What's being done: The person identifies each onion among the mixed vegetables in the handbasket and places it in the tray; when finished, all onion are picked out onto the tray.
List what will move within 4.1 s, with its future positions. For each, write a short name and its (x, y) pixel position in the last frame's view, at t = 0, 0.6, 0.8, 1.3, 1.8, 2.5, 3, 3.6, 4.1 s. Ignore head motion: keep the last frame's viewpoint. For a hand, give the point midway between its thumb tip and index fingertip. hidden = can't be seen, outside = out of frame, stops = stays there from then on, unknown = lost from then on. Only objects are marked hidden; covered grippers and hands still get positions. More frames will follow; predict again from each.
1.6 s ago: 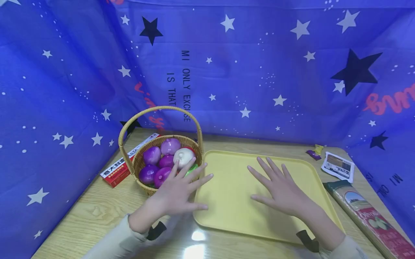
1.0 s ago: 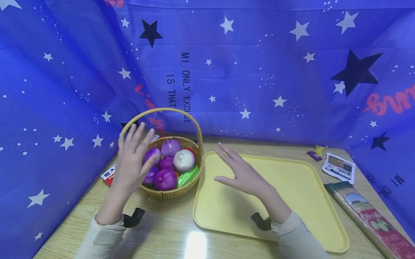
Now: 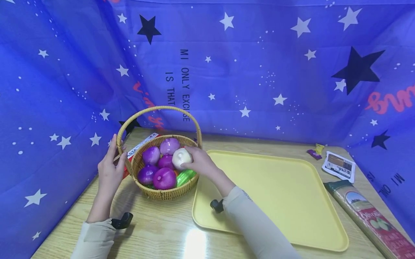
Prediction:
white onion with purple tinge: (183, 159) (182, 159) (184, 158) (196, 149) (222, 142) (221, 151) (220, 158) (221, 163) (222, 162)
right hand: (190, 155) (188, 156) (189, 155) (204, 148) (230, 140) (229, 148) (228, 154) (228, 158) (229, 158)

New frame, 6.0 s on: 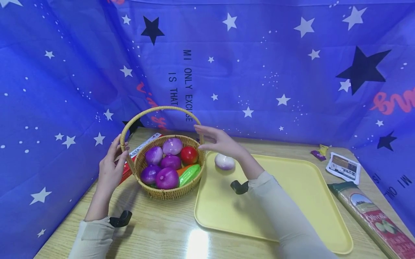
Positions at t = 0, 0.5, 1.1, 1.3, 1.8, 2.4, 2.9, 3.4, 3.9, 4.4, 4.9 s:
magenta onion: (167, 178) (167, 178) (167, 178) (167, 178) (166, 179) (166, 178) (167, 177) (173, 165) (198, 158) (220, 153) (242, 152)
right hand: (205, 137) (179, 149) (167, 167) (169, 171) (170, 176) (171, 176) (173, 173) (181, 161) (205, 153) (228, 149) (250, 147)

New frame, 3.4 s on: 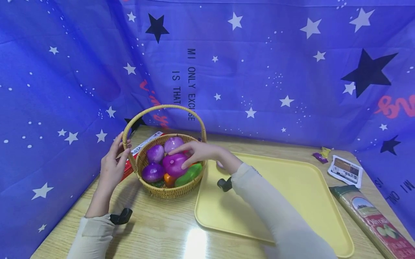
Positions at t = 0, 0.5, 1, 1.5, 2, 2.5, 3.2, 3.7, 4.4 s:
magenta onion: (175, 164) (200, 157) (222, 153) (244, 152) (256, 156) (258, 161) (260, 167) stops
right hand: (183, 160) (208, 153) (230, 149) (252, 148) (264, 152) (266, 156) (267, 162) (269, 164) (273, 162)

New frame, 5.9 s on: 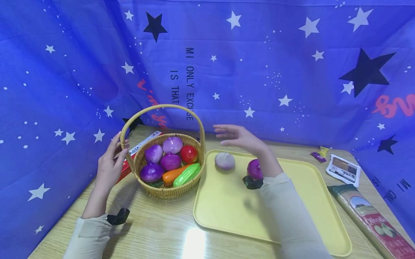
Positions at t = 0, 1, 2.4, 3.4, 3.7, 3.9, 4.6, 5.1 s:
pale lilac onion: (172, 145) (172, 145) (171, 146) (169, 142) (163, 137) (162, 136) (174, 145) (207, 144)
right hand: (223, 135) (178, 129) (178, 143) (176, 140) (172, 135) (170, 134) (184, 144) (217, 143)

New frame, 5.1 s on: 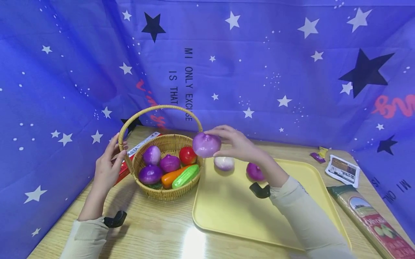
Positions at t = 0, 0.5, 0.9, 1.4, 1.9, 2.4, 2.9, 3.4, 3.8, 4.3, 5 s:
pale lilac onion: (206, 145) (259, 138) (288, 140) (303, 150) (302, 168) (289, 175) (290, 177) (295, 177) stops
right hand: (217, 144) (269, 140) (298, 141) (311, 150) (311, 165) (308, 173) (299, 172) (302, 172) (307, 170) (314, 159) (271, 141)

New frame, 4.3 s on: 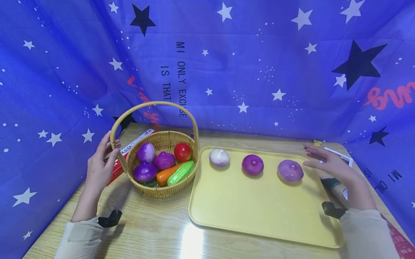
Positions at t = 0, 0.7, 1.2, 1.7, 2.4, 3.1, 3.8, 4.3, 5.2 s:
right hand: (308, 153) (265, 136) (222, 133) (179, 138) (168, 137) (168, 152) (168, 157) stops

